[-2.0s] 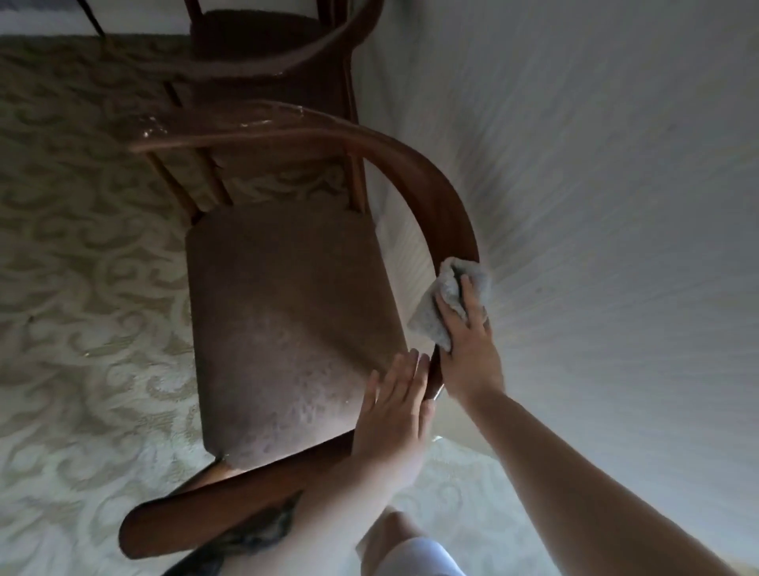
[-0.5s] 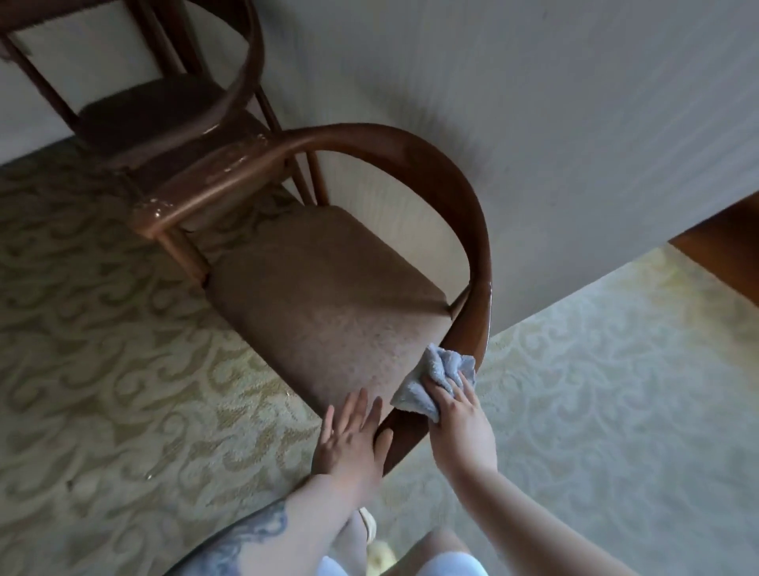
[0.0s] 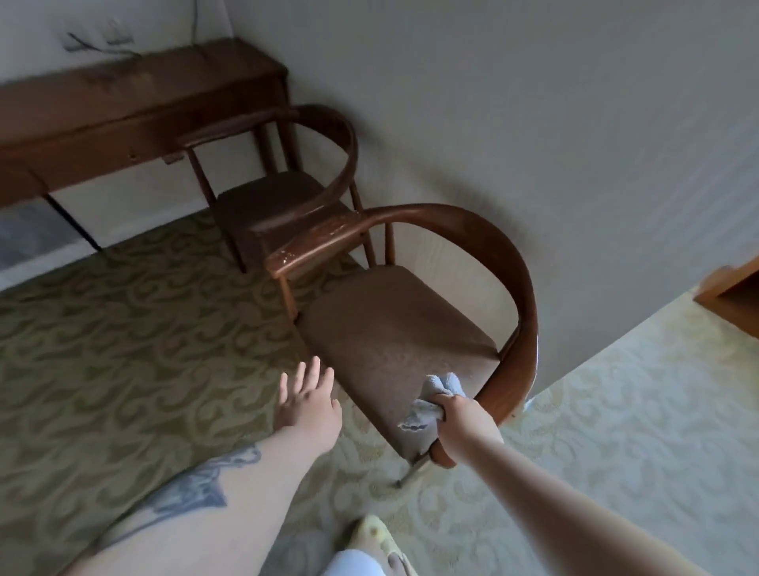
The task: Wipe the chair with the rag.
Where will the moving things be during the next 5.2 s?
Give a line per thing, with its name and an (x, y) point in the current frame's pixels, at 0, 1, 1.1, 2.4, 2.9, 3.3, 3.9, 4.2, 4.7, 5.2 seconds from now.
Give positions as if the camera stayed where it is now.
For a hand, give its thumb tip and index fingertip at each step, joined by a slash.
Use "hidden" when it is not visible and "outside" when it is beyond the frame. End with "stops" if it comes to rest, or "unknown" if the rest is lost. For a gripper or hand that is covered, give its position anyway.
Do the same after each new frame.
gray rag: (429, 403) (293, 295) (292, 279) (287, 249) (287, 231) (311, 225) (353, 216) (360, 208) (339, 216) (334, 217)
left hand: (334, 388)/(331, 356) (231, 301)/(223, 272) (241, 282)/(231, 259) (261, 270)/(265, 258) (281, 252)/(279, 257) (303, 243)/(297, 233) (319, 233)/(318, 227) (316, 230)/(315, 233) (315, 234)/(313, 237) (316, 230)/(313, 240)
right hand: (446, 411)/(422, 396) (299, 310)/(290, 287) (298, 293)/(290, 270) (284, 272)/(277, 246) (288, 245)/(275, 221) (312, 240)/(305, 217) (345, 234)/(349, 210) (356, 225)/(357, 201) (330, 231)/(333, 212) (331, 237)/(323, 212)

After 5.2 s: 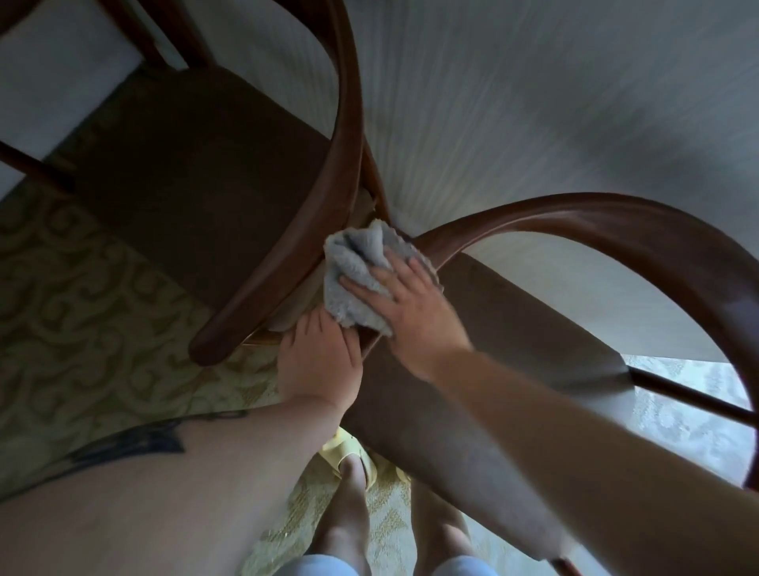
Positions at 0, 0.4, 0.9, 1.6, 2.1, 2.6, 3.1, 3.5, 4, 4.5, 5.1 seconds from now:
gray rag: (370, 271) (359, 266) (394, 246) (490, 197) (539, 192) (570, 195) (614, 195) (588, 192) (654, 204) (670, 220) (623, 194)
left hand: (344, 320)/(336, 321) (340, 322)/(333, 326) (343, 317)/(327, 304) (456, 234)/(442, 227) (470, 210)/(461, 213) (477, 207)/(461, 216) (487, 210)/(467, 221) (487, 210)/(467, 224) (486, 211)/(468, 219) (611, 184)/(575, 207) (604, 187)/(564, 202)
right hand: (376, 316)/(343, 270) (349, 308)/(330, 262) (389, 244)/(386, 239) (458, 194)/(462, 196) (510, 180)/(505, 186) (544, 181)/(544, 178) (616, 178)/(608, 185) (600, 168)/(589, 191) (655, 188)/(652, 199) (696, 200)/(683, 216) (629, 165)/(615, 190)

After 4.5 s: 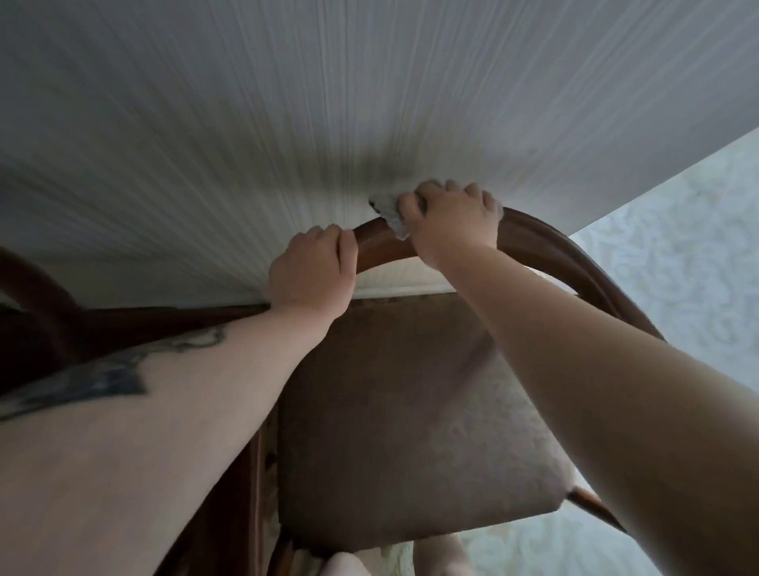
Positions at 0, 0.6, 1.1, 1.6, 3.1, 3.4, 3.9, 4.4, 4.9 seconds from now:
gray rag: (415, 211) (364, 220) (370, 215) (411, 205) (589, 246) (505, 235) (369, 248) (640, 307) (615, 297)
left hand: (342, 226)/(338, 255) (343, 228)/(330, 252) (342, 228)/(334, 256) (344, 227)/(336, 256) (349, 225)/(339, 260) (348, 224)/(345, 255) (306, 296)/(291, 275) (463, 254)/(467, 197) (460, 291)/(462, 236)
right hand: (414, 191)/(425, 198) (342, 203)/(360, 215) (361, 199)/(361, 205) (415, 183)/(416, 206) (582, 240)/(581, 240) (487, 246)/(501, 236) (354, 266)/(362, 253) (642, 314)/(651, 305) (602, 321)/(601, 309)

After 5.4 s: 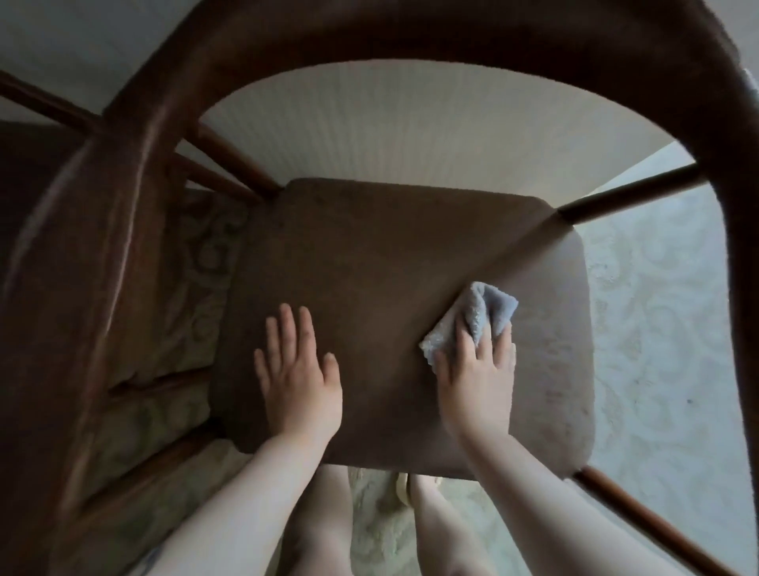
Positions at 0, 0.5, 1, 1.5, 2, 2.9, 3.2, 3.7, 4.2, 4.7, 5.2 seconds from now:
gray rag: (471, 321) (301, 368) (198, 371) (227, 272) (221, 313) (423, 178) (382, 242) (530, 268) (587, 399) (549, 507) (564, 458)
left hand: (326, 348)/(298, 302) (241, 432)/(213, 403) (208, 411)/(190, 387) (227, 308)/(209, 287) (205, 334)/(189, 320) (324, 258)/(300, 225) (348, 263)/(326, 228) (436, 266)/(420, 225) (452, 334)/(441, 288) (482, 399)/(484, 347) (483, 391)/(481, 340)
right hand: (443, 347)/(461, 324) (288, 412)/(296, 373) (213, 409)/(202, 389) (249, 310)/(229, 287) (250, 334)/(229, 316) (407, 199)/(419, 170) (380, 281)/(376, 247) (508, 300)/(523, 269) (546, 407)/(581, 391) (512, 510)/(553, 490) (533, 480)/(574, 455)

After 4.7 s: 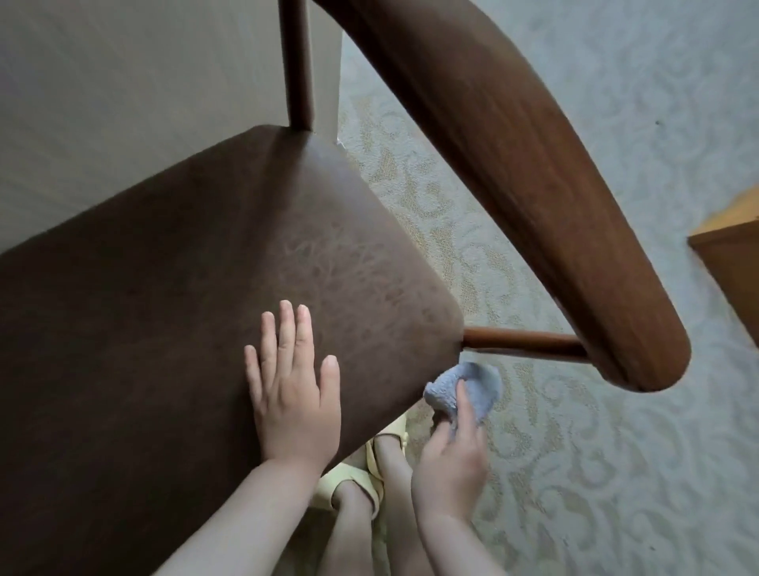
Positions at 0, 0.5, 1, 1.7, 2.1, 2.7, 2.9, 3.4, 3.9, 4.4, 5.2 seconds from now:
gray rag: (463, 392) (442, 343) (383, 329) (329, 279) (181, 488) (346, 361) (279, 416) (235, 331) (113, 538) outside (146, 244)
left hand: (326, 355)/(299, 305) (324, 346)/(294, 300) (316, 354)/(294, 306) (139, 412)/(80, 393) (74, 520)/(7, 517) (163, 501)/(92, 494) (211, 451)/(151, 431) (163, 450)/(101, 437) outside outside (159, 301)/(109, 269)
right hand: (441, 419)/(454, 376) (432, 382)/(447, 333) (361, 381)/(358, 350) (315, 329)/(342, 318) (216, 555)/(168, 546) (314, 422)/(303, 374) (319, 470)/(278, 459) (257, 388)/(220, 360) (170, 559)/outside (4, 388)/outside (186, 291)/(142, 263)

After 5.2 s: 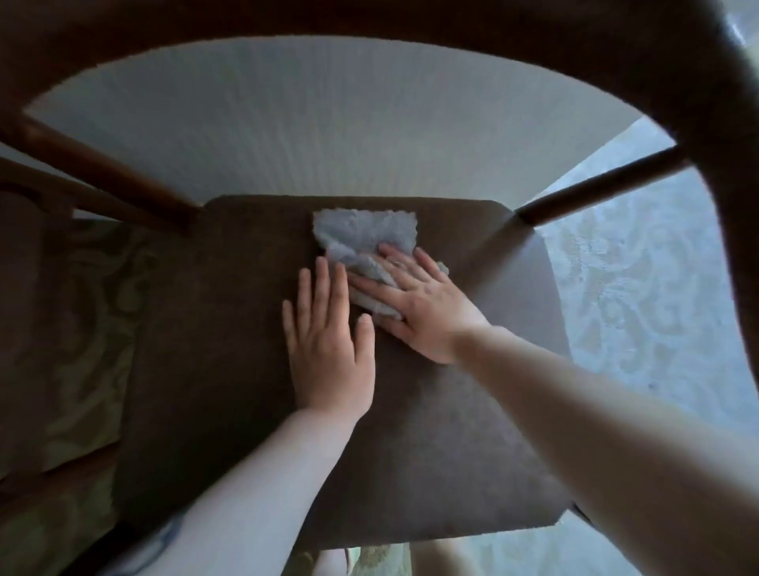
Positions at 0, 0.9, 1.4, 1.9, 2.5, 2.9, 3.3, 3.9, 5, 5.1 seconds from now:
gray rag: (368, 253) (392, 388) (380, 510) hidden hidden hidden hidden hidden hidden hidden
left hand: (363, 311)/(337, 260) (313, 439)/(294, 386) (263, 459)/(262, 343) unknown
right hand: (373, 308)/(353, 264) (344, 456)/(343, 403) (408, 506)/(371, 425) unknown

